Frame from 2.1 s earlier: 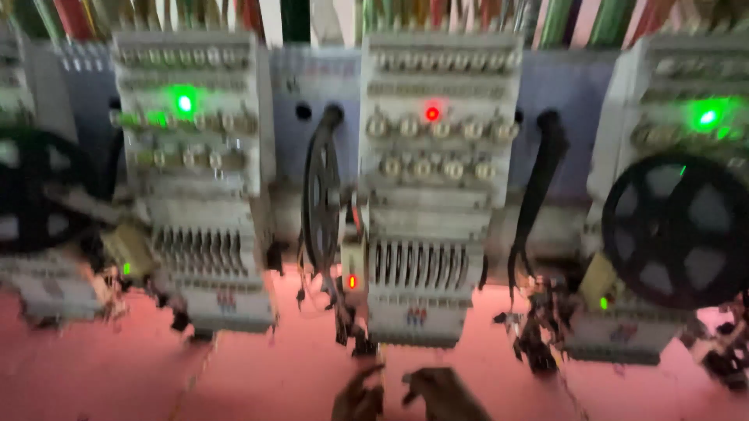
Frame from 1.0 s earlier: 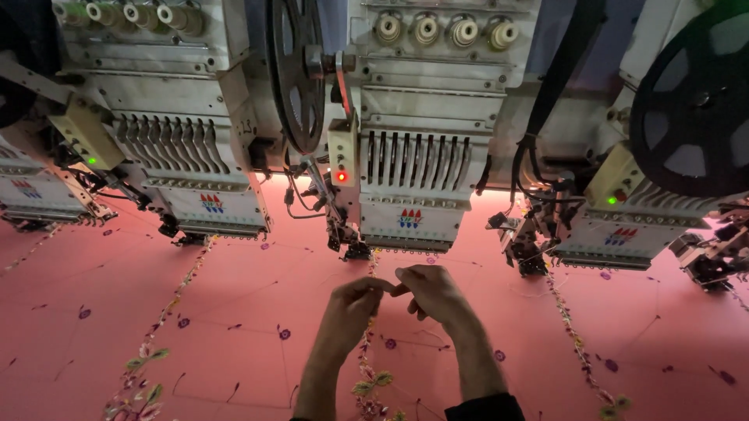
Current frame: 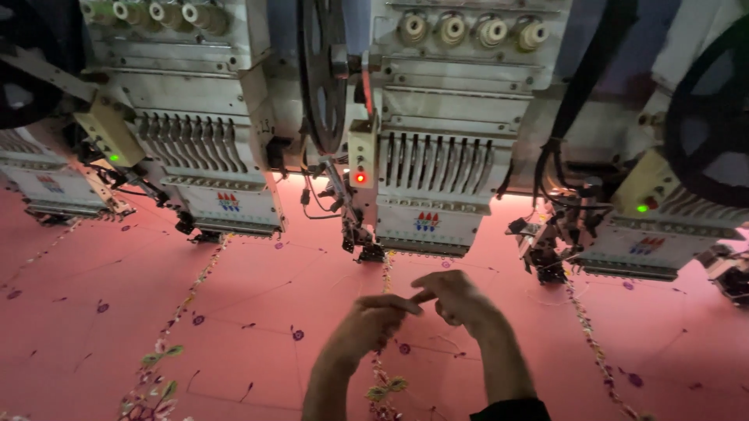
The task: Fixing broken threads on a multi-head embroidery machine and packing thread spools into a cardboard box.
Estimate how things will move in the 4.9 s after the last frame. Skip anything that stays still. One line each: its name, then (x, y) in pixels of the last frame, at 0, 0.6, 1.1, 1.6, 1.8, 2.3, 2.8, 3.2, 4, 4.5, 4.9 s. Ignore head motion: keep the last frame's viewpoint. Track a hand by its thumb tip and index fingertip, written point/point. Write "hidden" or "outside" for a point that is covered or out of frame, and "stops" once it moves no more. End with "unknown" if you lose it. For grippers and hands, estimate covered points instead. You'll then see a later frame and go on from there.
thin embroidery thread: (415, 302) (416, 284) (401, 274) (405, 288) (403, 290) (400, 310) (399, 295) (400, 282) (398, 282) (399, 284) (401, 300)
left hand: (395, 316)/(418, 317) (392, 313)/(415, 315) (374, 298)/(396, 295) (373, 297)/(394, 295) (375, 297)/(395, 297) (388, 299)/(402, 295) (369, 312)/(391, 311) (367, 307)/(388, 307) (367, 310)/(390, 308) (374, 304)/(388, 304) (385, 294)/(392, 296)
right hand: (415, 282)/(408, 283) (420, 258)/(421, 257) (413, 265)/(423, 264) (430, 285)/(433, 274) (429, 298)/(413, 286) (421, 327)/(399, 331) (419, 275)/(417, 274) (422, 266)/(432, 261) (411, 263)/(408, 259) (416, 268)/(416, 269) (420, 309)/(415, 314)

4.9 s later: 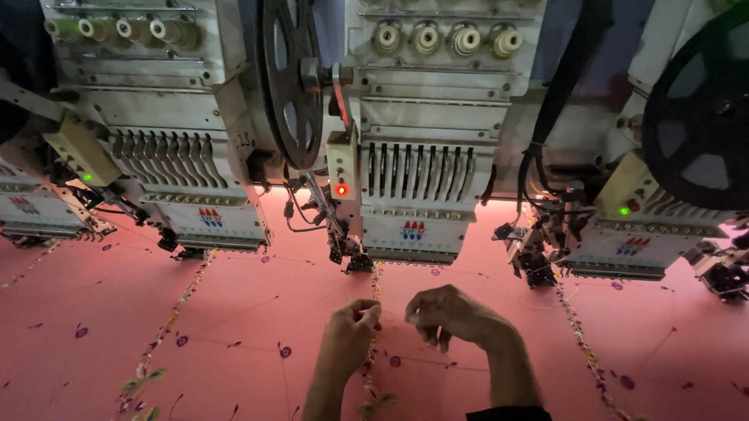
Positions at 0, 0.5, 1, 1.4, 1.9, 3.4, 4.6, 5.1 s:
thin embroidery thread: (394, 313) (416, 310) (405, 309) (410, 306) (401, 321) (393, 307) (401, 279) (412, 277)
left hand: (378, 308)/(386, 309) (386, 321)/(408, 321) (397, 365)/(421, 373) (385, 343)/(409, 344) (384, 318)/(408, 312) (395, 304)/(397, 329) (378, 325)/(380, 314) (348, 319)/(361, 311)
right hand: (414, 322)/(410, 327) (430, 299)/(428, 302) (407, 273)/(408, 275) (422, 293)/(410, 294) (408, 336)/(402, 341) (396, 311)/(399, 324) (405, 281)/(400, 275) (412, 283)/(406, 283)

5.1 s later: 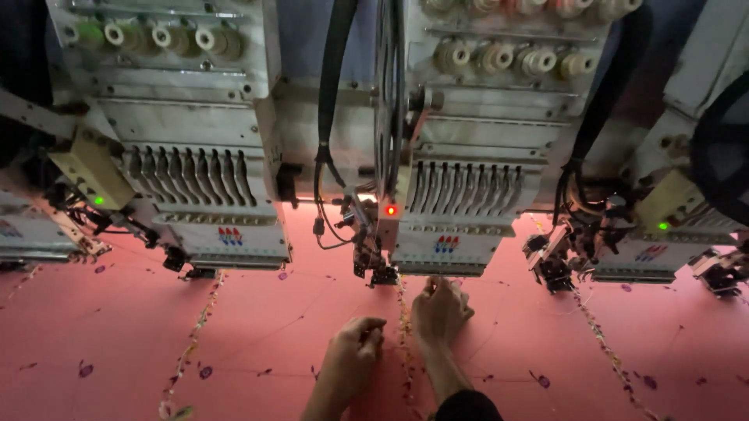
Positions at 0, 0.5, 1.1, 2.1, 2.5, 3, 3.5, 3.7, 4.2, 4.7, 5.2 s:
thin embroidery thread: (431, 282) (426, 279) (430, 283) (427, 283) (429, 279) (430, 279) (428, 279) (429, 280) (433, 280) (435, 278) (443, 292)
right hand: (432, 288)/(425, 288) (427, 292)/(423, 285) (428, 290)/(428, 282) (423, 289)/(432, 278) (426, 289)/(430, 287) (430, 291)/(427, 284) (422, 287)/(429, 279) (428, 295)/(421, 294) (430, 287)/(425, 288) (432, 296)/(430, 281) (445, 295)/(440, 294)

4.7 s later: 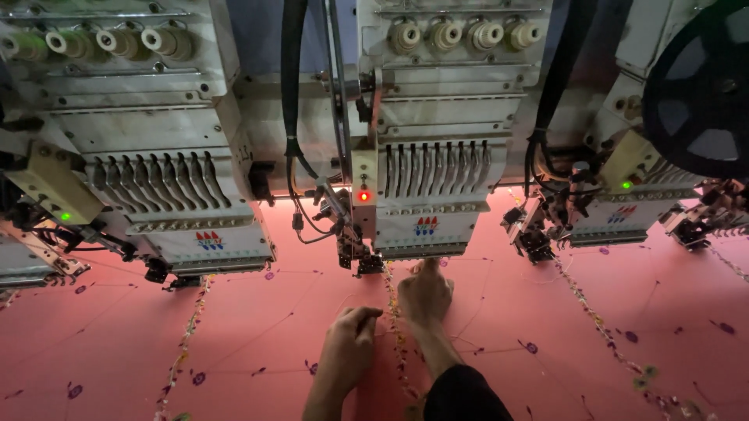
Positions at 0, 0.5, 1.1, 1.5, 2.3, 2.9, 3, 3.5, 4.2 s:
thin embroidery thread: (420, 265) (428, 278) (379, 334) hidden hidden hidden hidden hidden hidden
left hand: (371, 320)/(383, 314) (369, 320)/(381, 315) (359, 310)/(371, 299) (364, 307)/(370, 292) (370, 313)/(376, 302) outside/(449, 348) outside/(504, 389) unknown
right hand: (419, 284)/(416, 270) (431, 281)/(426, 281) (388, 312)/(402, 278) (396, 347)/(427, 307) (452, 365)/(437, 353) (547, 410)/(533, 404) outside unknown

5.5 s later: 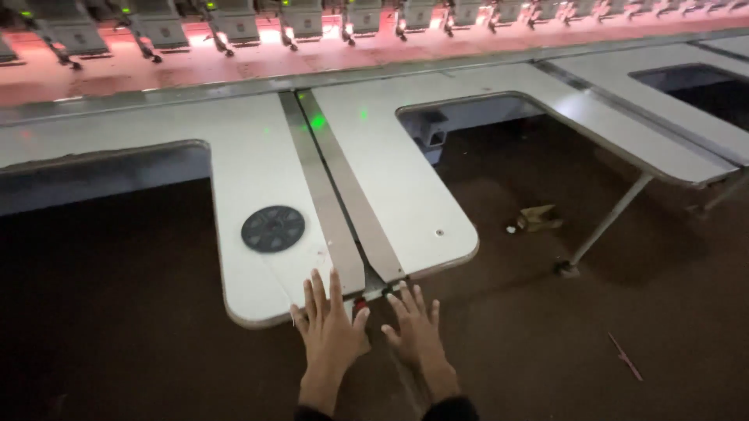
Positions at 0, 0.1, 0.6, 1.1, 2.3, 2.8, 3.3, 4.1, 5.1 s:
left hand: (367, 305)/(334, 266) (363, 303)/(330, 263) (256, 353)/(216, 298) outside unknown
right hand: (386, 324)/(390, 293) (378, 329)/(381, 299) (306, 356)/(323, 326) outside/(232, 401) outside outside outside (388, 284)/(402, 248) (564, 71)/(581, 38)

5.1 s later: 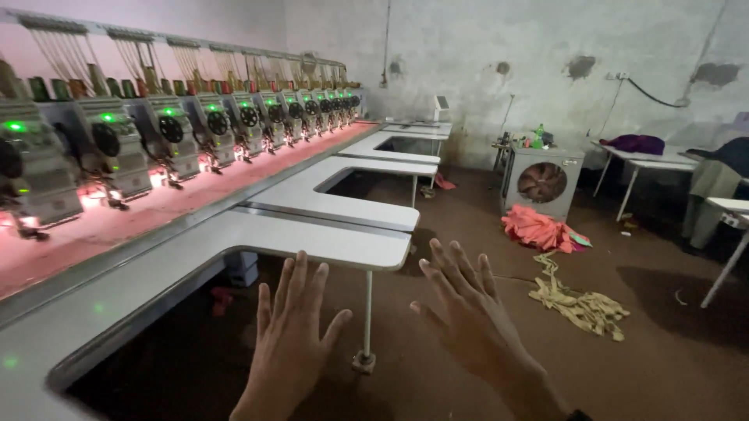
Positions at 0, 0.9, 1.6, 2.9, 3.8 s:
left hand: (349, 312)/(325, 265) (361, 192)/(347, 169) (345, 181)/(333, 164) (272, 208)/(249, 196) unknown
right hand: (415, 306)/(424, 261) (392, 188)/(395, 162) (368, 175)/(367, 154) (304, 198)/(301, 171) (273, 315)/(251, 290)

